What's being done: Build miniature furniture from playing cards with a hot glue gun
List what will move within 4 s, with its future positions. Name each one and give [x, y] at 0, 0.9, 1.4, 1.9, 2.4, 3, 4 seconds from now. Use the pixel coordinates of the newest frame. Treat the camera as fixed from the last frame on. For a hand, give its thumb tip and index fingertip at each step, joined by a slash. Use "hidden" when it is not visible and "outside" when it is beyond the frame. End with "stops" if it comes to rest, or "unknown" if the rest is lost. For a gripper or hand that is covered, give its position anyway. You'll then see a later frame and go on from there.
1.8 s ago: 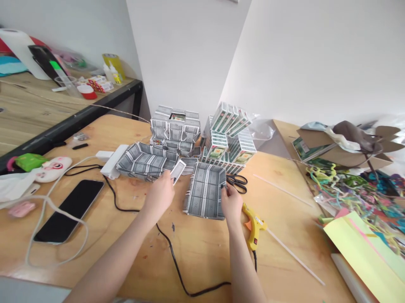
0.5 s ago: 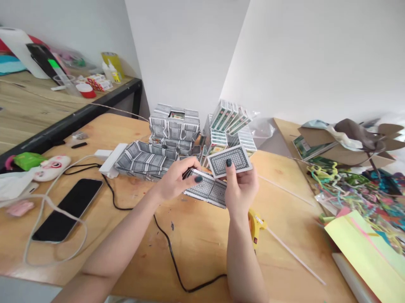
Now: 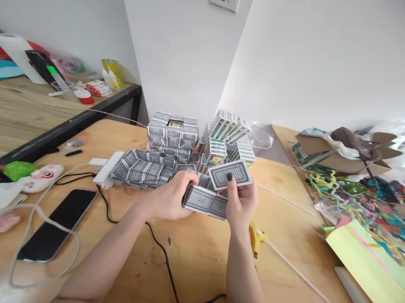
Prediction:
rectangular tray made of playing cards: [206, 200] [207, 207] [212, 208] [213, 206] [209, 189] [190, 163] [203, 193]
playing card (two of clubs): [230, 175] [222, 182] [229, 185] [227, 180] [249, 166] [229, 185] [234, 192]
left hand: [192, 206]/[199, 188] [195, 211]/[205, 182] [200, 218]/[210, 185] [200, 214]/[209, 183] [201, 205]/[204, 185] [196, 197]/[209, 197] [204, 214]/[217, 198]
right hand: [232, 178]/[234, 179] [222, 189]/[225, 184] [229, 190]/[232, 185] [231, 186]/[244, 170] [243, 189]/[256, 170] [245, 194]/[228, 191] [236, 192]/[250, 180]

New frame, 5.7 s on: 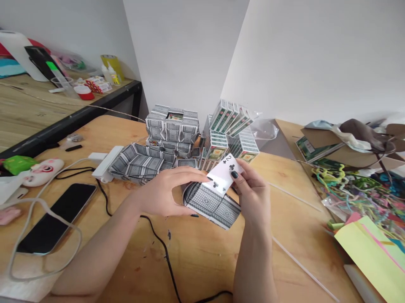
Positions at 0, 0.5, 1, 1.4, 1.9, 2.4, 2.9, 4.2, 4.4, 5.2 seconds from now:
rectangular tray made of playing cards: [211, 204] [211, 205] [204, 189] [201, 196] [202, 195] [205, 196] [200, 196] [206, 188] [211, 188] [191, 228]
playing card (two of clubs): [223, 175] [225, 175] [196, 157] [172, 181] [172, 194] [173, 196] outside [307, 295] [308, 291] [217, 187]
left hand: [197, 210]/[212, 182] [197, 210]/[212, 183] [193, 197]/[189, 170] [196, 225]/[184, 201] [180, 213]/[177, 204] [192, 200]/[199, 193] [193, 202]/[198, 208] [202, 194]/[205, 192] [212, 191]/[213, 197] [213, 216]/[218, 198]
right hand: [234, 174]/[235, 161] [227, 182]/[235, 158] [232, 185]/[240, 170] [214, 202]/[217, 185] [207, 202]/[211, 179] [209, 210]/[198, 195] [203, 210]/[193, 195] unknown

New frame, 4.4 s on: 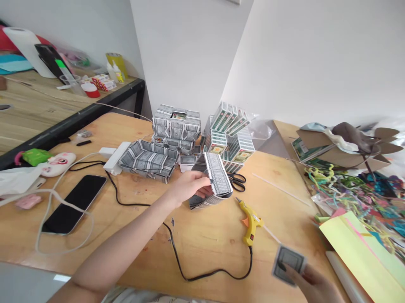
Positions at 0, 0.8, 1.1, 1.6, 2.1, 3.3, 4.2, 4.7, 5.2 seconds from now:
rectangular tray made of playing cards: [211, 180] [193, 213] [193, 213] [191, 210] stops
playing card (two of clubs): [289, 265] [216, 179] [222, 176] [214, 169] [211, 172] stops
left hand: [212, 183]/[213, 187] [212, 204]/[217, 190] [196, 188]/[201, 190] [201, 181]/[202, 178] [201, 179]/[203, 178] [201, 179]/[201, 180] stops
right hand: [283, 258]/[280, 255] [218, 176]/[213, 178] [224, 174]/[221, 177] [213, 174]/[211, 172] [213, 179]/[210, 177] [213, 178]/[214, 176] [214, 178]/[213, 181] stops

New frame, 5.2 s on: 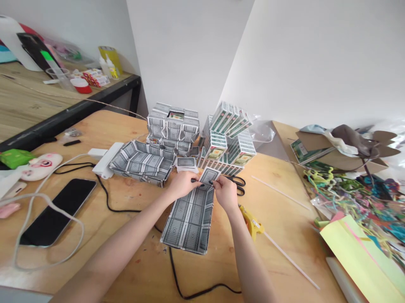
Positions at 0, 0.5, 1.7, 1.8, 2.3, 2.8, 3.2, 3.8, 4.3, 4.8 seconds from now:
right hand: [215, 181]/[213, 186] [216, 182]/[213, 186] [216, 182]/[211, 183] [216, 182]/[211, 183] [215, 181]/[211, 183] [208, 189]/[204, 184] [210, 187]/[204, 183] [211, 186]/[207, 186] stops

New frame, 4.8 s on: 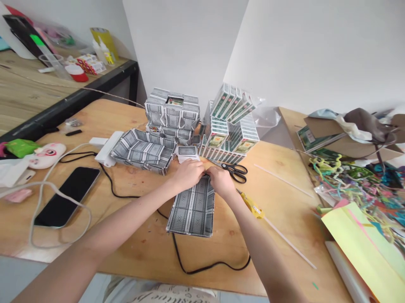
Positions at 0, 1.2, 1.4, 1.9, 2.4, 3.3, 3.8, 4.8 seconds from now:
rectangular tray made of playing cards: [193, 205] [190, 207] [197, 213] [204, 187] [203, 175] [213, 190] [204, 187] [205, 187]
playing card (two of clubs): [206, 169] [210, 169] [219, 173] [207, 192] [200, 185] [192, 181] [179, 189] [181, 187]
left hand: [202, 172]/[202, 175] [202, 172]/[205, 177] [206, 173]/[210, 178] [186, 183]/[196, 186] [192, 180]/[192, 167] [188, 186]/[191, 191] [182, 187]/[184, 192] [178, 184]/[183, 187]
right hand: [213, 174]/[207, 175] [218, 171]/[216, 168] unknown

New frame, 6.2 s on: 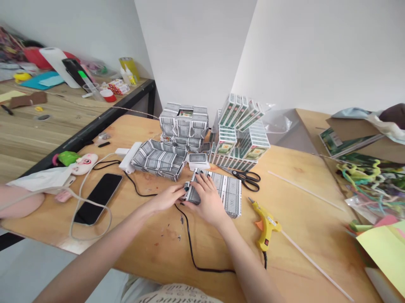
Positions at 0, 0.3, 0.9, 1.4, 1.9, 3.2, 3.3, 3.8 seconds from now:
playing card (two of clubs): [190, 192] [190, 191] [190, 192] [190, 191] [191, 192] [193, 192] [193, 192] [200, 185]
left hand: [190, 191]/[194, 189] [189, 190]/[191, 192] [190, 192]/[190, 194] [191, 192]/[193, 192] [191, 189]/[193, 185] [188, 188]/[188, 194] [189, 188]/[188, 195] [194, 189]/[197, 180]
right hand: [185, 202]/[190, 184] [185, 202]/[190, 185] [185, 202]/[191, 187] [186, 202]/[191, 184] [187, 201]/[191, 183] [187, 201]/[192, 183] [187, 201]/[191, 182] [209, 199]/[216, 172]

